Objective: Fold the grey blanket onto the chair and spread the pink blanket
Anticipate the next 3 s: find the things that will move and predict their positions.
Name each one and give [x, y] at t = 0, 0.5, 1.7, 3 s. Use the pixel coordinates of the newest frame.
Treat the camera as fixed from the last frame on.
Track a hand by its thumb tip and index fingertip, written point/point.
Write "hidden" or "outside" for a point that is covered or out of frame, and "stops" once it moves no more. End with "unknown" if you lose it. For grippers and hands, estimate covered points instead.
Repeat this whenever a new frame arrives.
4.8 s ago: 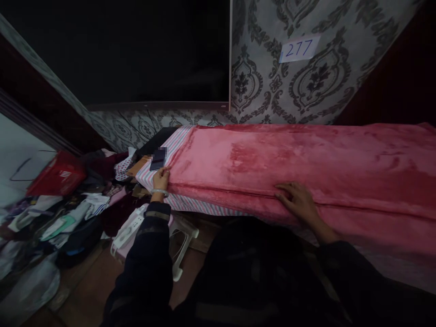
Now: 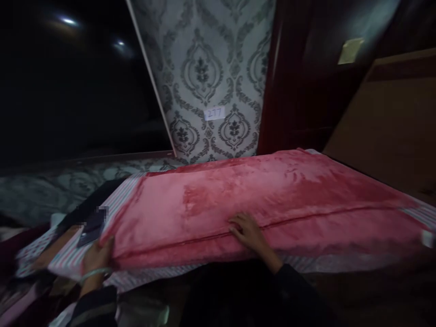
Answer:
pink fleece blanket: [255, 204] [252, 204] [255, 203] [245, 193]
right hand: [231, 227]/[227, 223] [230, 228]/[227, 226] [231, 224]/[228, 221] [209, 172]/[211, 176]

